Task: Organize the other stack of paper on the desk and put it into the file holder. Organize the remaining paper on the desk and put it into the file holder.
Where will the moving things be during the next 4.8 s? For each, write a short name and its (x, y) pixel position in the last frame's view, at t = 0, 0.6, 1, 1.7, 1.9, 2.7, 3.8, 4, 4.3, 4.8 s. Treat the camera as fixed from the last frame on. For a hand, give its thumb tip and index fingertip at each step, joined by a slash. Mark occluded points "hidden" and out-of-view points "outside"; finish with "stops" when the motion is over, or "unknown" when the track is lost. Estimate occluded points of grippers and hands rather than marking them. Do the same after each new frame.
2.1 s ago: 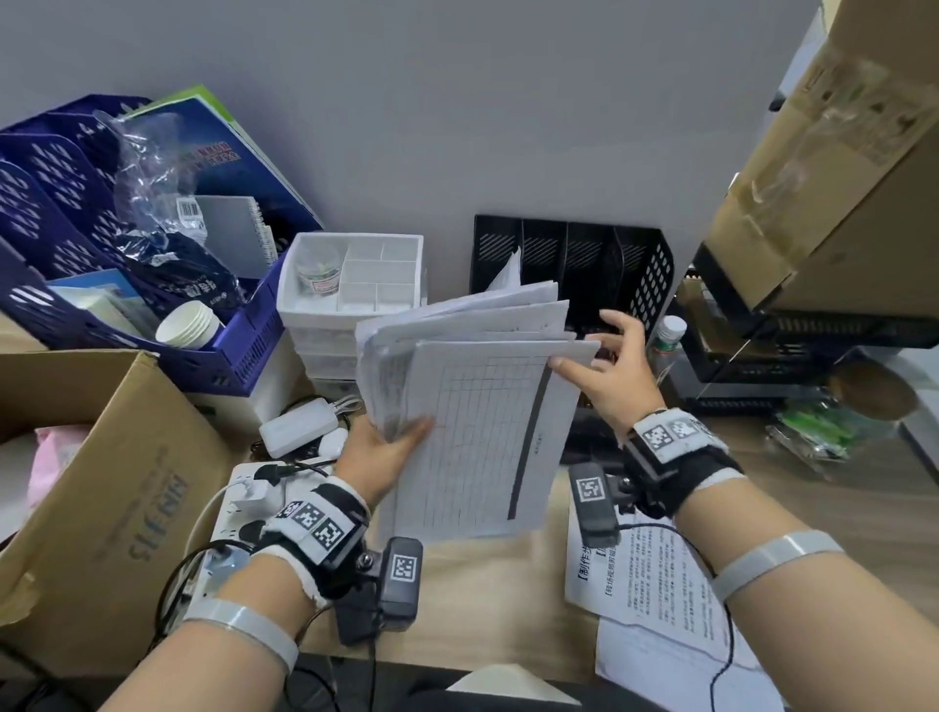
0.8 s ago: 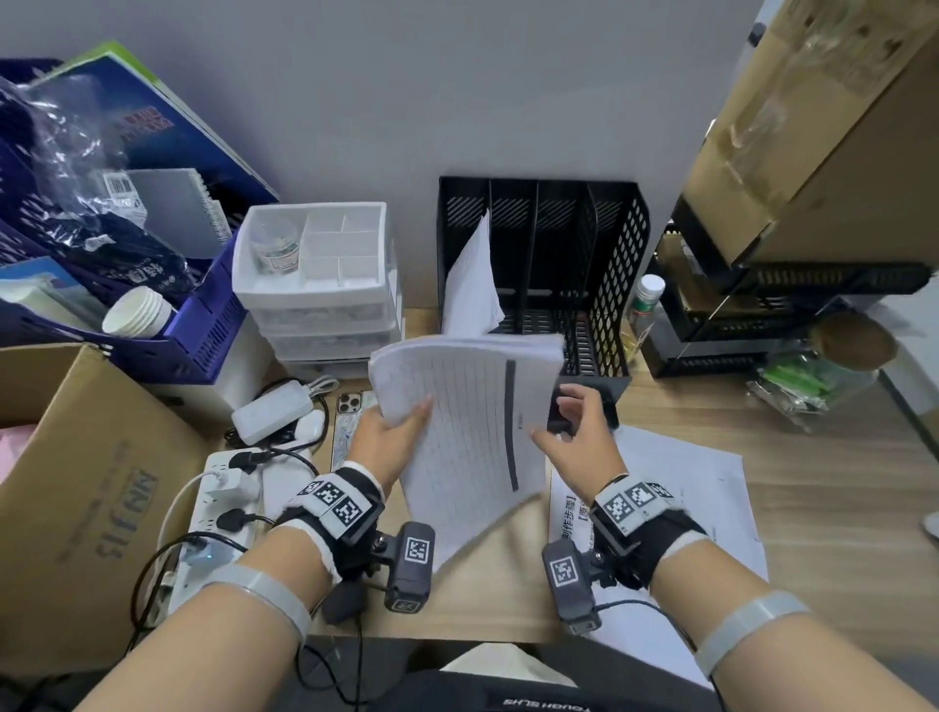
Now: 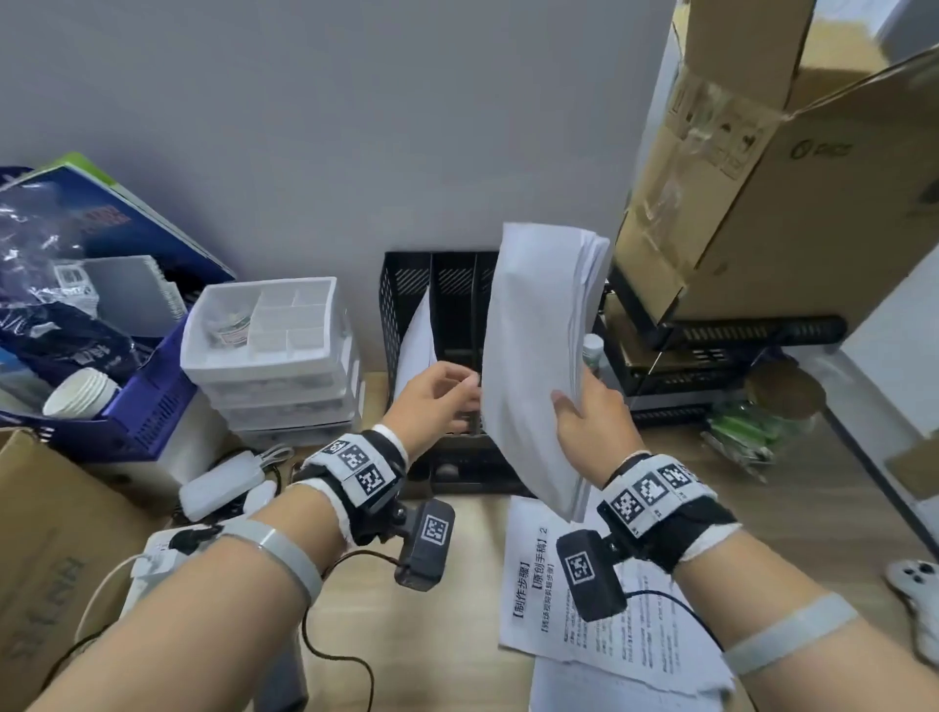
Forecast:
thick stack of printed table forms: (540, 360) (471, 300) (465, 325) (454, 343) stops
printed papers with bold Chinese heading: (602, 602) (602, 602) (602, 602) (586, 584) (596, 598) (481, 568) (496, 576) (473, 580) (476, 574) (462, 591)
stack of plain text pages: (609, 690) (609, 690) (609, 690) (609, 690) (609, 690) (623, 610) (687, 563) (598, 567) (639, 531) (550, 541)
left hand: (478, 379)/(478, 378) (419, 371)/(410, 331) (425, 350)/(418, 323) (517, 543)/(510, 535) (530, 583)/(501, 554) (399, 515)/(408, 513) (438, 547)/(437, 541) (436, 577)/(435, 577) (433, 522)/(424, 530) (499, 515)/(512, 505)
right hand: (556, 393)/(554, 352) (465, 333)/(467, 291) (450, 389)/(443, 357) (667, 602)/(688, 584) (691, 662)/(730, 659) (677, 651)/(691, 656) (747, 614)/(736, 589) (661, 590)/(654, 566) (665, 566)/(665, 540) (623, 546)/(615, 542)

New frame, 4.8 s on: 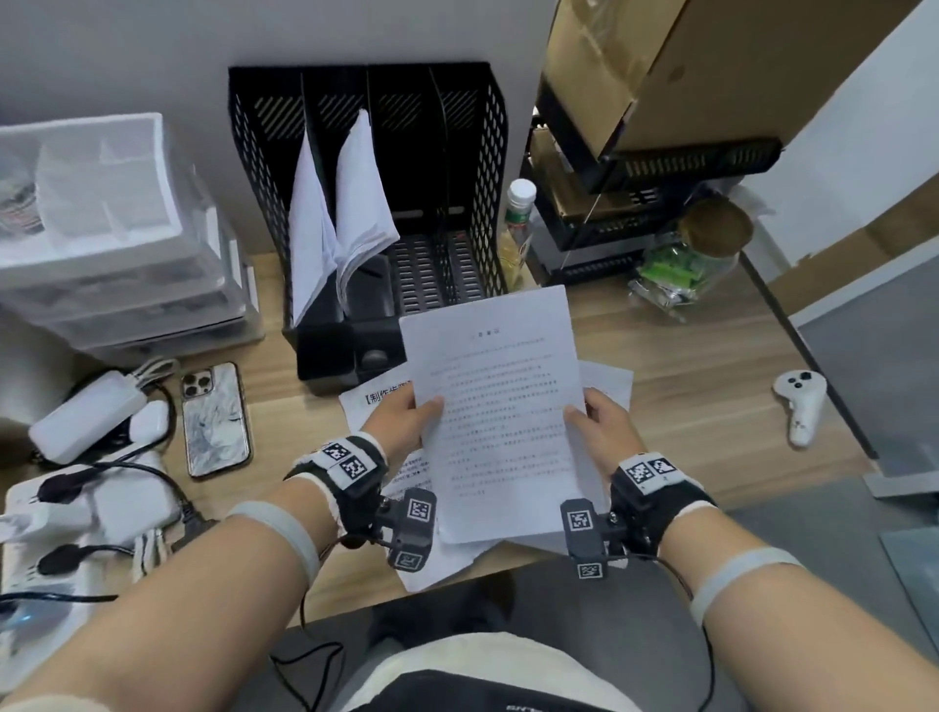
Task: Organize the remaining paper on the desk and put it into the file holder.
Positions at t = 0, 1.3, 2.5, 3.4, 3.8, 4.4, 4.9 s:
stack of plain text pages: (496, 414) (430, 426) (438, 184) (411, 167) (416, 217) stops
instruction sheet with icons: (605, 393) (605, 393) (605, 393) (605, 393) (605, 393) (563, 455) (594, 364)
left hand: (440, 397)/(452, 384) (391, 395)/(386, 399) (391, 217)/(354, 166) (383, 191)/(389, 194) (417, 259)/(418, 306) (520, 448)/(509, 450) (540, 356)/(521, 351)
right hand: (567, 406)/(559, 403) (490, 387)/(484, 364) (482, 219)/(466, 163) (403, 274)/(417, 254) (487, 312)/(482, 295) (618, 484)/(621, 494) (644, 416)/(641, 333)

